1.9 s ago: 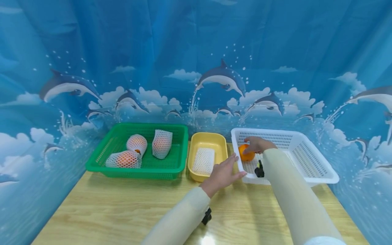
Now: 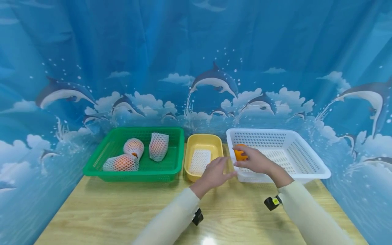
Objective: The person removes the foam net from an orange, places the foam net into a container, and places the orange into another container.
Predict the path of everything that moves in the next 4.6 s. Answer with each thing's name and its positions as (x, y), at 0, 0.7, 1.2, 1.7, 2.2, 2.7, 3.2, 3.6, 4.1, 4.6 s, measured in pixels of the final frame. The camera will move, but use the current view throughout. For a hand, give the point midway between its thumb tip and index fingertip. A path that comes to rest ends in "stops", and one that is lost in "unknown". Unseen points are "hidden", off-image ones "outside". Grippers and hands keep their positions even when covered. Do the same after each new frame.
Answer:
left hand: (232, 164) (207, 164) (176, 161) (160, 149) (157, 138) (158, 137) (160, 142) stops
right hand: (233, 156) (216, 164) (194, 171) (172, 174) (168, 169) (170, 165) stops

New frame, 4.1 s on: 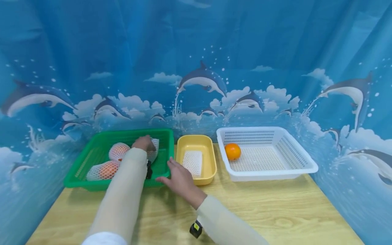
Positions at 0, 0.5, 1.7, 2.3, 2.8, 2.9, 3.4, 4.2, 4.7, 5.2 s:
orange in white foam net: (150, 150) (149, 149) (153, 137) (160, 145) (163, 159) (166, 163) (180, 181) (197, 200) (198, 213) (197, 214)
left hand: (150, 143) (149, 143) (156, 132) (160, 140) (165, 155) (167, 159) (182, 181) (192, 197) (195, 210) (194, 207)

